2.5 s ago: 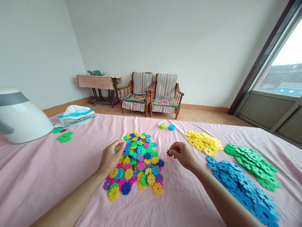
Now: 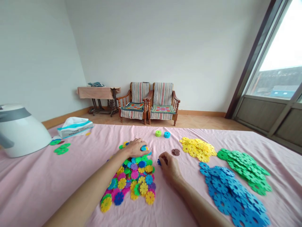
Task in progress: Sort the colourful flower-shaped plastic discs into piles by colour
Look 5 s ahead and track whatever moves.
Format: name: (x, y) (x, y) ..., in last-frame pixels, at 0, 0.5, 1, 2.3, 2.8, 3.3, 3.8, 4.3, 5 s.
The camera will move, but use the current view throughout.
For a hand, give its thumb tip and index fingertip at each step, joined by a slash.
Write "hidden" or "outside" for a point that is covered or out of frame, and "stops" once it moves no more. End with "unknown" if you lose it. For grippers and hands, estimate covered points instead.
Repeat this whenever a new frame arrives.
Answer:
pile of mixed-colour discs: (131, 175) (129, 181) (129, 180) (130, 186) stops
dark blue flower disc: (159, 162) (159, 162) (159, 162) (159, 163) (159, 163) (161, 159) (154, 148) (151, 149) (151, 149)
left hand: (150, 153)/(148, 147) (147, 166)/(147, 160) (136, 145)/(136, 146) (146, 153)/(144, 159) (135, 153)/(131, 158) (124, 146)/(124, 149) (117, 152)/(116, 157) (121, 154)/(122, 155) (122, 155)/(125, 155)
right hand: (161, 158)/(160, 161) (161, 159)/(159, 161) (161, 159)/(159, 161) (161, 158)/(159, 161) (161, 159)/(159, 162) (163, 157)/(162, 157) (157, 147)/(155, 146) (155, 155)/(154, 156) (151, 166)/(151, 165)

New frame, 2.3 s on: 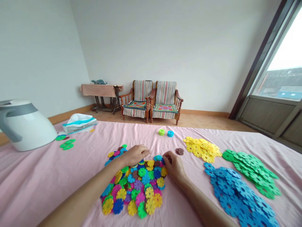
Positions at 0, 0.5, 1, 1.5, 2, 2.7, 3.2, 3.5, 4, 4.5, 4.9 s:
dark blue flower disc: (163, 161) (163, 161) (165, 158) (157, 146) (154, 147) stops
brown flower disc: hidden hidden hidden (152, 167) (152, 167) (153, 166) (157, 154) (151, 150) (180, 151) stops
yellow flower disc: hidden hidden hidden (156, 162) (156, 162) (155, 162) (153, 151) (151, 146) (143, 148) stops
left hand: (150, 151)/(148, 157) (139, 151)/(135, 155) (128, 143)/(128, 146) (121, 148)/(120, 154) (125, 151)/(126, 152) (126, 152)/(128, 152) (127, 154)/(130, 157) (128, 155)/(129, 156) (128, 155)/(130, 156) (128, 154)/(129, 156) (129, 148)/(131, 148)
right hand: (165, 157)/(163, 160) (165, 157)/(163, 160) (167, 155)/(166, 155) (161, 145)/(159, 144) (159, 154)/(158, 154) (155, 164)/(155, 163) (158, 153)/(157, 159) (150, 148)/(150, 150) (146, 146)/(145, 148) (162, 154)/(160, 152) (160, 151)/(160, 151)

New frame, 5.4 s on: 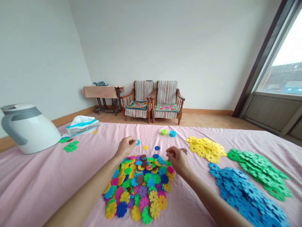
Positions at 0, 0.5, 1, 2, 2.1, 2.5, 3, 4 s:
light blue flower disc: (138, 143) (130, 142) stops
light blue flower disc: hidden hidden hidden (125, 157) (125, 157) (125, 153) (129, 143) hidden
left hand: (138, 142)/(137, 144) (129, 143)/(130, 141) (132, 156)/(134, 155) (122, 163)/(125, 157) (123, 162)/(126, 158) (123, 154)/(124, 154) (131, 145)/(127, 147) (133, 156)/(135, 155)
right hand: (168, 153)/(166, 153) (174, 156)/(171, 157) stops

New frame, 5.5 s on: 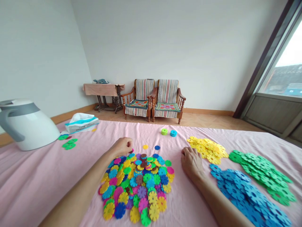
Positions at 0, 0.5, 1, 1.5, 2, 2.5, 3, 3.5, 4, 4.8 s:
pink flower disc: (132, 150) (141, 145) (169, 153) (170, 154) stops
green flower disc: hidden hidden hidden hidden (162, 171) (159, 169) (156, 167) (160, 165) (192, 189) (192, 190)
left hand: (130, 149)/(130, 150) (141, 145)/(139, 144) (155, 152)/(154, 151) (147, 146)/(147, 146) (147, 148)/(146, 148) (146, 145)/(144, 146) (147, 146)/(144, 147) (147, 149)/(146, 149) (151, 153)/(150, 154) (180, 178)/(178, 166)
right hand: (186, 155)/(183, 155) (176, 155)/(172, 152) (169, 154)/(170, 159) (175, 155)/(171, 156) (169, 161)/(166, 164) (154, 171)/(151, 165) (156, 169)/(153, 173) (161, 163)/(160, 171) (195, 186)/(190, 190) (186, 166)/(184, 171)

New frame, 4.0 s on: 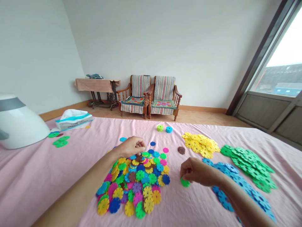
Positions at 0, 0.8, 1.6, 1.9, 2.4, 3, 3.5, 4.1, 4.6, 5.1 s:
left hand: (146, 150)/(145, 150) (174, 173)/(173, 161) (154, 194)/(160, 174) (154, 192)/(160, 172) (153, 192)/(158, 176) (153, 191)/(157, 175) (153, 193)/(158, 176) (128, 156)/(133, 153) (146, 151)/(147, 147) (143, 147)/(142, 146)
right hand: (188, 179)/(184, 183) (180, 161)/(178, 166) (180, 160)/(179, 165) (175, 160)/(169, 157) (168, 154)/(167, 152) (167, 145)/(166, 145) (163, 149)/(162, 150) (161, 159)/(156, 157) stops

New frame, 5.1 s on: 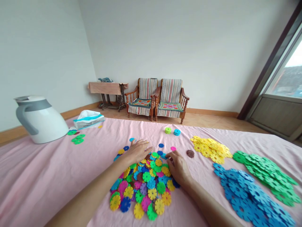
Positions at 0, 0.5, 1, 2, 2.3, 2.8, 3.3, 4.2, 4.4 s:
green flower disc: hidden hidden hidden hidden (158, 161) (194, 185) stops
dark blue flower disc: (176, 183) (176, 183) (176, 183) (176, 183) (176, 183) (176, 183) (176, 180) (162, 144) (161, 145)
left hand: (152, 147)/(151, 147) (132, 141)/(135, 143) (133, 155)/(130, 158) (146, 163)/(150, 158) (149, 165)/(151, 156) (140, 155)/(142, 155) (117, 140)/(117, 140) (120, 140)/(121, 141) (121, 140)/(121, 141)
right hand: (170, 159)/(165, 158) (170, 160)/(165, 158) (170, 159)/(165, 158) (165, 158)/(161, 155) (161, 161)/(159, 162) (192, 174)/(193, 179) (180, 185)/(176, 179) (167, 144)/(165, 144) (171, 151)/(169, 152)

